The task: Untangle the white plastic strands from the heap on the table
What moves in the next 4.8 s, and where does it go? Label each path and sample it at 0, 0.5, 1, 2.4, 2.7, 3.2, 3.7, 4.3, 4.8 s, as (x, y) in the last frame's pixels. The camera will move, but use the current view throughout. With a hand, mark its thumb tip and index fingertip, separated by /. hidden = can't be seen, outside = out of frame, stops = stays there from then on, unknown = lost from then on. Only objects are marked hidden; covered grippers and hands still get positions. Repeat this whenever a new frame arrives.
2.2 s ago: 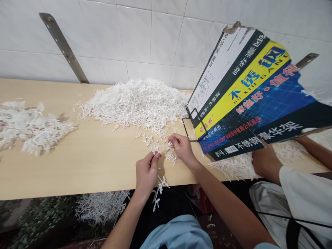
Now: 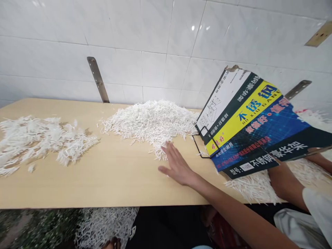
small pile of loose white plastic bits: (161, 150) (144, 134) hidden hidden hidden hidden hidden hidden hidden
tangled bunch of white plastic strands: (78, 149) (78, 149) (78, 149) (116, 169) (119, 169) (145, 176) (175, 176) stops
ragged clump of white plastic strands: (70, 138) (70, 138) (70, 138) (82, 164) (78, 153) (78, 135) (72, 140) stops
right hand: (160, 168)/(162, 146) (144, 141)/(141, 126) (133, 164)/(122, 153) (113, 164)/(110, 163) (124, 168)/(121, 171) (154, 175)/(152, 176) (184, 176)/(180, 175) (186, 178)/(182, 177) (186, 179)/(181, 176)

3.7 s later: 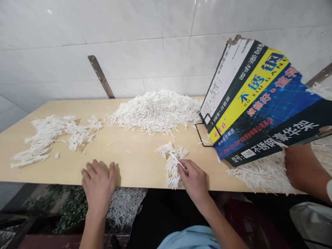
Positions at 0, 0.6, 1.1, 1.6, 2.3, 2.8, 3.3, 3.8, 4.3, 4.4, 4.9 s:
tangled bunch of white plastic strands: (173, 163) (174, 165) (174, 166) (170, 171) (181, 175) (167, 162) (165, 155) (163, 160) (161, 156) (159, 156) (159, 159)
left hand: (116, 163)/(100, 156) (134, 127)/(132, 119) (152, 140)/(154, 138) (163, 152)/(163, 144) (169, 167)/(175, 165) (150, 139)/(154, 139) (149, 141)/(151, 141) (147, 138)/(145, 128) (158, 137)/(157, 140) (155, 136)/(154, 139) (162, 138)/(159, 144)
right hand: (180, 164)/(177, 162) (182, 165)/(179, 164) (182, 166)/(178, 164) (173, 173)/(170, 165) (184, 162)/(184, 167) (165, 154)/(165, 152) unknown

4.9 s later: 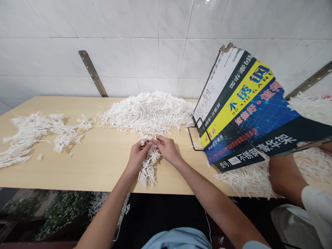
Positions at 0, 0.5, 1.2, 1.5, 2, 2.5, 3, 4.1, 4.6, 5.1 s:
tangled bunch of white plastic strands: (149, 163) (150, 164) (149, 163) (148, 169) (148, 161) (151, 163) (149, 162) (148, 164) (150, 161) (150, 156)
left hand: (152, 142)/(149, 147) (153, 148)/(148, 152) (152, 146)/(148, 151) (156, 162)/(153, 164) (149, 146)/(149, 150) (153, 148)/(150, 153) (151, 146)/(147, 153) (150, 152)/(145, 156) (150, 145)/(147, 151) (150, 144)/(147, 137)
right hand: (153, 140)/(154, 145) (169, 131)/(170, 140) (156, 142)/(154, 140) (164, 140)/(160, 140) (151, 146)/(151, 140) (162, 136)/(161, 139) (161, 136)/(156, 136) (170, 128)/(167, 136) (166, 129)/(163, 135) (155, 140)/(156, 137)

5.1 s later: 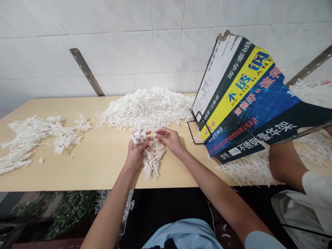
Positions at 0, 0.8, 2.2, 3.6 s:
right hand: (155, 136)/(156, 134) (153, 140)/(155, 142) (151, 141)/(149, 138) (155, 141)/(151, 139)

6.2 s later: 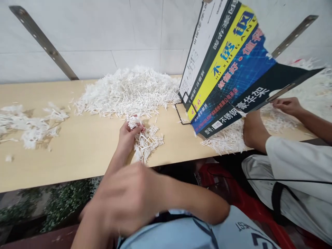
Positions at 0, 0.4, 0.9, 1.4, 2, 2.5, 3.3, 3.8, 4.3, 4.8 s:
tangled bunch of white plastic strands: (145, 139) (145, 141) (142, 140) (141, 139) (140, 140) (146, 144) (144, 147) stops
left hand: (144, 126)/(138, 122) (145, 127)/(140, 116) (134, 119)/(136, 124) (131, 122)/(131, 125) (134, 123)/(131, 121) (141, 127)/(141, 124) (139, 127)/(139, 129) (141, 129)/(143, 128) (137, 129)/(138, 131) (138, 125)/(139, 131)
right hand: (122, 178)/(107, 177) (142, 126)/(144, 126) (146, 108)/(142, 107) (144, 112)/(144, 114) (138, 123)/(137, 120) (143, 117)/(142, 120) (149, 109)/(146, 112) (142, 118)/(147, 126) (146, 111)/(149, 120) (139, 121)/(139, 125)

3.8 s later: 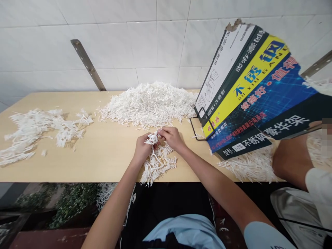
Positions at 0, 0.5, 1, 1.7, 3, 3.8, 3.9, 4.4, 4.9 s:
left hand: (155, 141)/(158, 140) (152, 141)/(153, 143) (153, 137)/(153, 143) (154, 138)/(154, 139) (154, 144)/(157, 138) (151, 136)/(148, 143) stops
right hand: (157, 130)/(161, 139) (162, 124)/(163, 132) (154, 133)/(154, 137) (154, 135)/(154, 136) (159, 128)/(162, 136) (155, 133)/(153, 133) (156, 132)/(157, 137) (171, 120)/(169, 128) (154, 134)/(153, 135)

